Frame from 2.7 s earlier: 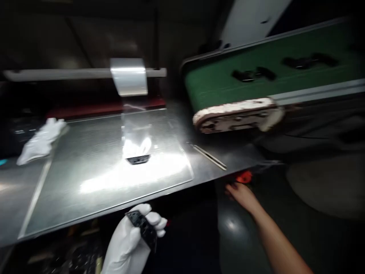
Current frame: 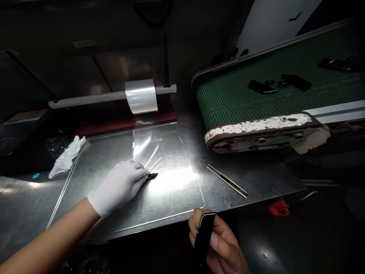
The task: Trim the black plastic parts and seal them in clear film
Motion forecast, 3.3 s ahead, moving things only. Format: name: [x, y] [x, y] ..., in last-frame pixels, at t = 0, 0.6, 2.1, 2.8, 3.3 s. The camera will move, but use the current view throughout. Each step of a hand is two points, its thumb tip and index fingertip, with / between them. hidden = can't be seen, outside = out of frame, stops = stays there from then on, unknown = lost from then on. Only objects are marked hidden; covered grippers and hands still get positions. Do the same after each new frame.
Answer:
black trapezoid plastic part: [151, 177] [151, 170] [145, 170] stops
black trapezoid plastic part: [204, 234] [185, 194] [146, 159] stops
slim utility knife: [226, 180] [226, 180] [222, 173] [152, 159] [198, 164]
clear film strip: [148, 146] [146, 141] [142, 136] stops
left hand: [148, 175]/[152, 177] [146, 174]/[154, 171] [125, 170]/[131, 159] [131, 167]/[136, 157] [132, 169]/[135, 157]
right hand: [210, 234]/[205, 241] [184, 192]/[190, 201] [225, 177]/[224, 170] [148, 159]/[145, 159] [196, 164]/[191, 162]

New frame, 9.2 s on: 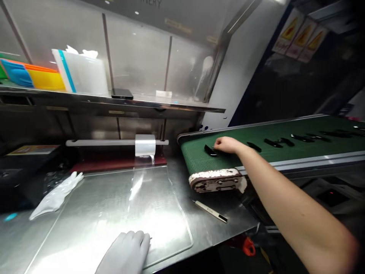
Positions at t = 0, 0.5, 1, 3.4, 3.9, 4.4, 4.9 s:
black trapezoid plastic part: hidden [145, 259] [135, 262] stops
black trapezoid plastic part: [210, 151] [188, 178] outside hidden hidden outside outside
slim utility knife: [211, 212] [211, 212] [211, 212] [211, 212] [211, 212] [203, 211] outside
small black plastic sprue: hidden [194, 177] [142, 261] hidden hidden hidden hidden
left hand: [136, 250]/[143, 252] [136, 270]/[145, 260] outside/[141, 258] unknown
right hand: [211, 146]/[213, 145] [194, 174]/[196, 175] [146, 258]/[145, 257] outside [329, 251]/[326, 248] [193, 210]/[191, 208] outside

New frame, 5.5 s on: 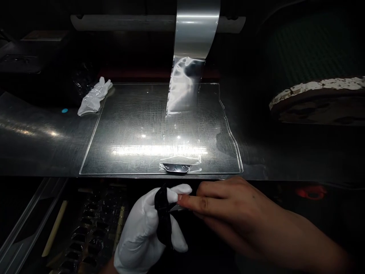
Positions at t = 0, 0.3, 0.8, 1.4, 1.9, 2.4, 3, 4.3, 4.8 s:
black trapezoid plastic part: [163, 215] [166, 221] [171, 222] [175, 222] [168, 222] [166, 223] [164, 216] [149, 198] [151, 198]
slim utility knife: [191, 208] [193, 213] [200, 217] [204, 221] [202, 222] [196, 219] [197, 209] [189, 209] [187, 208]
left hand: [155, 204]/[177, 186] [155, 209]/[179, 195] [163, 209]/[183, 195] [170, 211]/[187, 201] [160, 210]/[180, 195] [158, 211]/[180, 197] [156, 203]/[176, 191] [146, 188]/[153, 182] [153, 191]/[156, 184]
right hand: [205, 210]/[176, 201] [206, 214]/[175, 206] [212, 217]/[182, 209] [214, 224]/[186, 213] [200, 226]/[181, 211] [199, 224]/[175, 211] [199, 218]/[181, 202] [198, 214]/[181, 204] [190, 213]/[185, 213]

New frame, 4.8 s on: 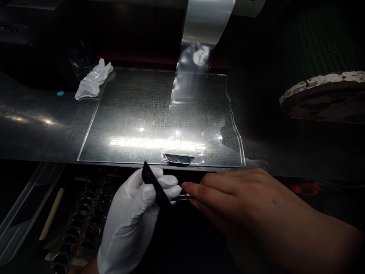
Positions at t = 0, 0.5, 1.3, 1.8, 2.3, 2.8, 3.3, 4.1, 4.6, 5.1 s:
black trapezoid plastic part: [156, 186] [155, 185] [144, 207] [137, 221] [138, 222] [150, 190] [163, 206] [167, 207] [169, 197] [162, 214]
slim utility knife: [195, 197] [196, 197] [197, 196] [197, 189] [196, 194] [196, 193] [196, 180] [200, 181] [198, 174] [200, 174]
right hand: [195, 203]/[190, 202] [199, 203]/[190, 200] [204, 202]/[182, 192] [199, 196]/[179, 179] [197, 201]/[177, 186] [203, 195]/[181, 180] [199, 187]/[180, 171] [201, 188]/[184, 174] [200, 179]/[185, 167] [205, 178]/[188, 165]

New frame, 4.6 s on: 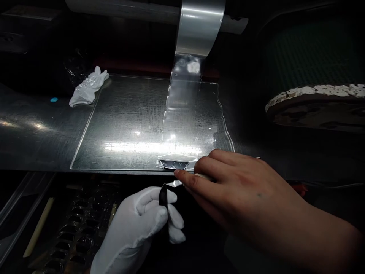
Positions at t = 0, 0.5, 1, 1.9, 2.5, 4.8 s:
black trapezoid plastic part: [163, 204] [156, 223] [156, 226] [155, 226] [155, 222] hidden
left hand: [172, 199]/[178, 212] [155, 198]/[175, 203] [154, 200]/[176, 207] [155, 199]/[178, 208] [154, 198]/[177, 204] unknown
right hand: [193, 186]/[179, 173] [198, 185]/[182, 171] [193, 187]/[186, 184] [199, 183]/[184, 181] [199, 180]/[182, 176] unknown

